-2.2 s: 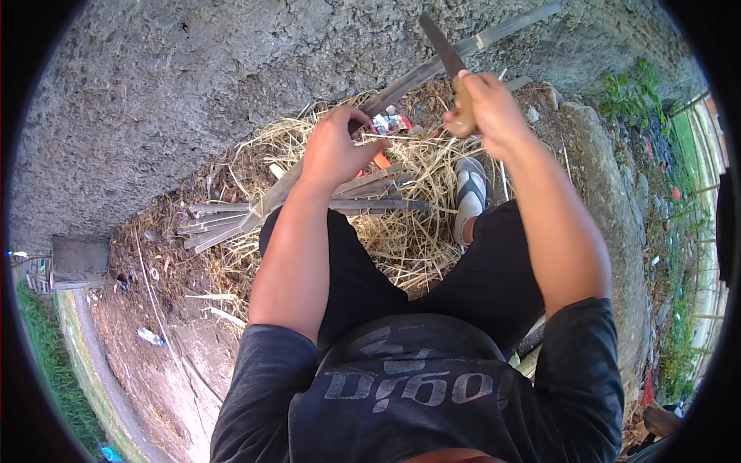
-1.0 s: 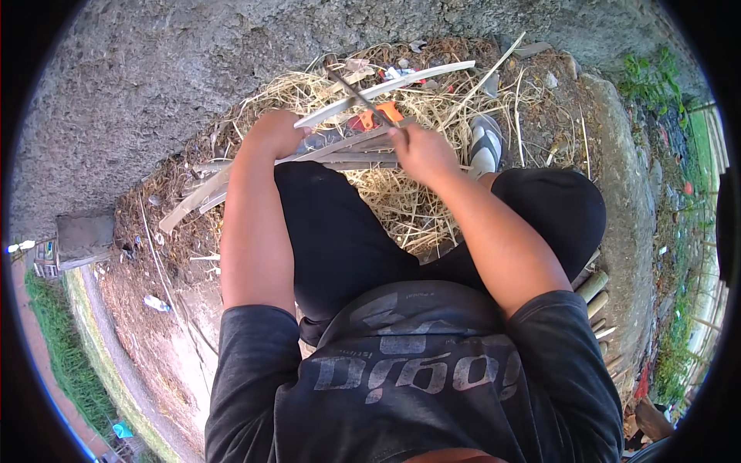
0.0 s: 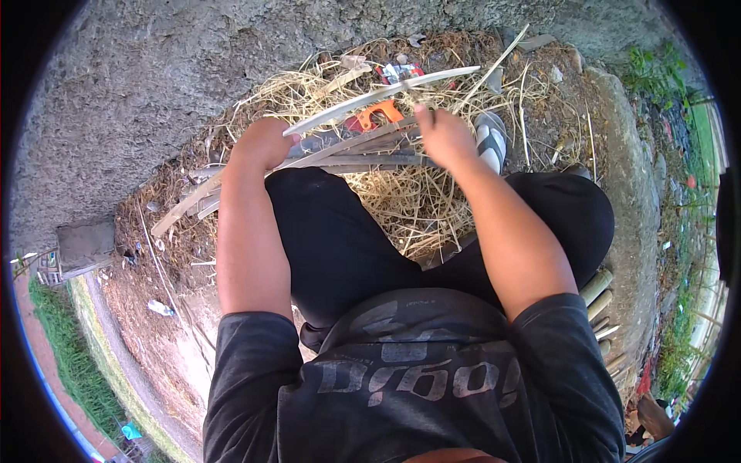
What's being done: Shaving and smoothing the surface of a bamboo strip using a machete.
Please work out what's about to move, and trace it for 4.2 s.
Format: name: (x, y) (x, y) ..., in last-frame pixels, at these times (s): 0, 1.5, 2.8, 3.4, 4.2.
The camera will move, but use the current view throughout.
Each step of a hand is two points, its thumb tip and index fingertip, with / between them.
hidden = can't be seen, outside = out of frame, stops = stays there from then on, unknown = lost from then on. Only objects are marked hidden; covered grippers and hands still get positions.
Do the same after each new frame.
machete with wooden handle: (417, 100) (419, 97) (367, 125) (401, 118) (382, 129)
long pale bamboo strip: (301, 126) (304, 127) (243, 172) (222, 193) (207, 189)
left hand: (298, 134)/(287, 138) (299, 136)/(288, 139) (225, 190)/(214, 199) (201, 212)/(188, 225) (208, 190)/(194, 207)
right hand: (417, 104)/(431, 125) (423, 119)/(434, 133) (373, 124)/(385, 138) (395, 122)/(403, 137) (372, 134)/(387, 138)

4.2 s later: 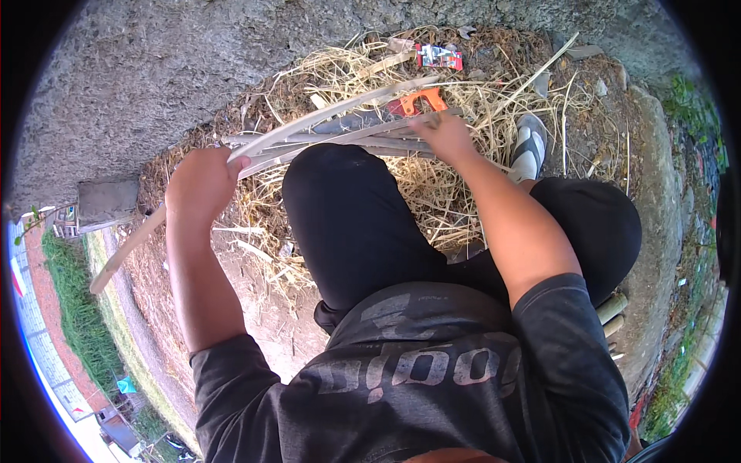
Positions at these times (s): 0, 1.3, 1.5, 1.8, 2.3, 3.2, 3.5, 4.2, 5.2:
machete with wooden handle: (426, 116) (419, 90) (372, 98) (358, 108) (415, 88) (356, 110) (426, 100) (435, 96) (342, 120)
long pale bamboo strip: (241, 154) (254, 136) (248, 139) (254, 145) (261, 158) (259, 159) (267, 167) (265, 161) (264, 169)
left hand: (242, 155)/(225, 170) (239, 140)/(222, 163) (235, 140)/(219, 165) (238, 151)/(224, 174) (246, 162)/(233, 186) (244, 164)/(231, 188) (253, 172)/(240, 197) (250, 167)/(236, 189) (253, 173)/(242, 195)
right hand: (415, 120)/(429, 125) (427, 124)/(436, 126) (396, 134)/(406, 134) (395, 140)/(400, 137) (418, 127)/(430, 130) (385, 136)/(399, 144) (431, 124)/(442, 140) (437, 129)/(447, 128) (381, 138)/(395, 143)

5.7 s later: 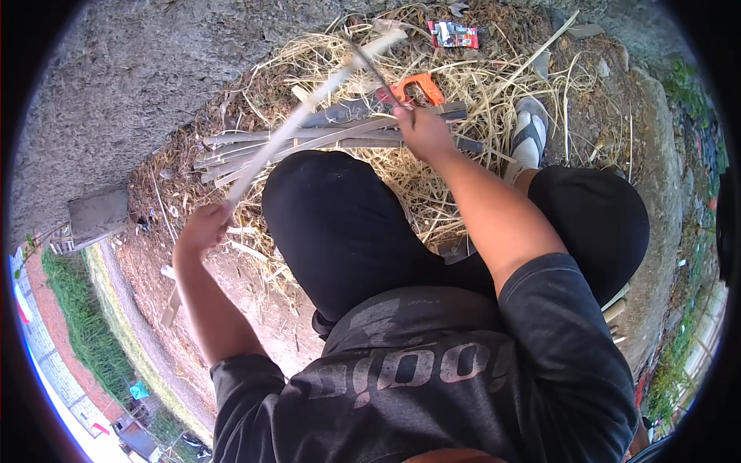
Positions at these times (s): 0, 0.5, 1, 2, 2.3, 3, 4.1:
machete with wooden handle: (377, 76) (369, 104) (332, 128) (395, 85) (339, 93) (357, 50) outside
long pale bamboo strip: (249, 176) (244, 197) (249, 198) (261, 208) (257, 181) (239, 178) (68, 107)
left hand: (228, 200)/(231, 224) (222, 220)/(219, 245) (229, 221)/(226, 246) (259, 239)/(248, 244) (248, 212)/(239, 226) (217, 239)/(212, 252) (81, 100)/(104, 76)
right hand: (399, 105)/(412, 120) (386, 123)/(402, 129) (369, 142)/(386, 143) (405, 109)/(419, 122) (377, 116)/(395, 120) (398, 85)/(413, 88) (387, 4)/(410, 15)

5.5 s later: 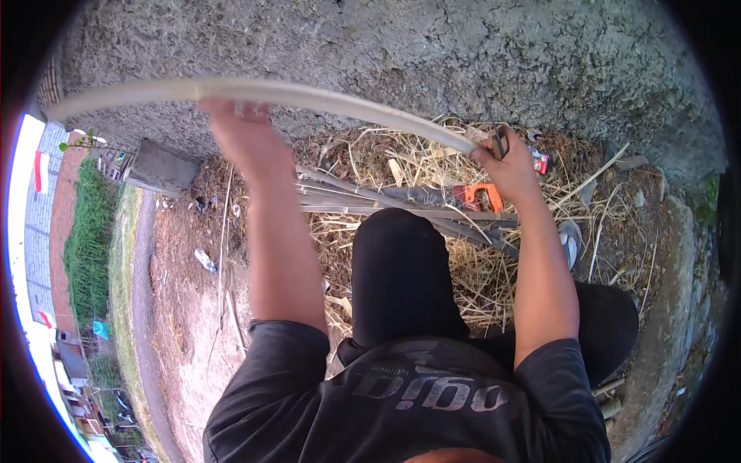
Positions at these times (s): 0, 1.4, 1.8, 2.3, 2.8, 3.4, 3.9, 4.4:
machete with wooden handle: (499, 139) (488, 198) (406, 167) (487, 182) (430, 154) (438, 152) (452, 158) (347, 143)
long pale bamboo strip: (264, 91) (309, 152) (295, 155) (309, 141) (307, 136) (306, 127) (275, 147) (272, 149)
left hand: (201, 105)/(221, 90) (176, 180)/(234, 140) (144, 207)/(196, 142) (139, 191)/(206, 135) (139, 173)/(203, 126) (144, 163)/(213, 120) (128, 176)/(161, 120) (98, 201)/(141, 136)
right hand: (476, 150)/(487, 141) (480, 197)/(487, 213) (431, 184)/(433, 200) (480, 176)/(473, 198) (456, 185)/(452, 199) (432, 170)/(452, 182) (443, 166)/(461, 190) (390, 191)/(414, 208)

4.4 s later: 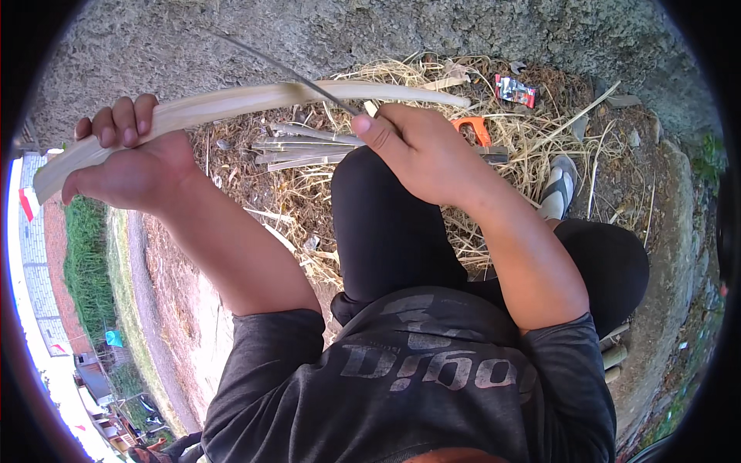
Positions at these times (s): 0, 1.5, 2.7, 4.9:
machete with wooden handle: (303, 80) (392, 92) (425, 113) (332, 71)
long pale bamboo strip: (226, 103) (271, 84) (273, 96) (216, 81)
left hand: (62, 202)/(91, 124) (56, 164)/(91, 126) (70, 169)/(100, 145) (85, 142)/(119, 93)
right hand: (355, 122)/(389, 142) (412, 106)/(409, 130) (420, 126)/(429, 123) (374, 115)/(400, 114)

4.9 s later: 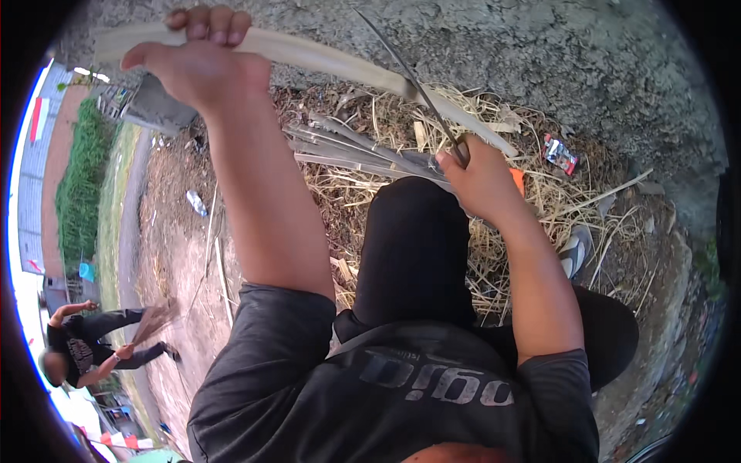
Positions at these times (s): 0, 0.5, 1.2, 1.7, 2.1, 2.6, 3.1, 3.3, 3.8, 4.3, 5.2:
machete with wooden handle: (419, 89) (482, 136) (497, 161) (473, 119) (517, 111) (501, 163) (441, 103) (488, 149) (451, 112) (507, 164) (509, 148)
long pale bamboo strip: (307, 54) (353, 69) (352, 82) (357, 58) (388, 65) (339, 63) (359, 72) (356, 73) (356, 72) (358, 76) (362, 80)
left hand: (122, 66)/(186, 20) (119, 64)/(185, 14) (117, 91)/(180, 43) (95, 65)/(165, 9) (122, 37)/outside (116, 65)/(182, 20) (102, 77)/(168, 28) (107, 76)/(172, 30) (104, 72)/(173, 21) (115, 72)/(178, 26) (110, 83)/(178, 36)
right hand: (448, 150)/(470, 158) (474, 159)/(481, 164) (492, 189)/(498, 190) (479, 159)/(494, 171) (513, 162)/(516, 171) (501, 180)/(506, 182) (466, 160)/(476, 166) (486, 175)/(492, 178) (462, 169)/(470, 170) (497, 182)/(502, 185) (504, 174)/(511, 182)

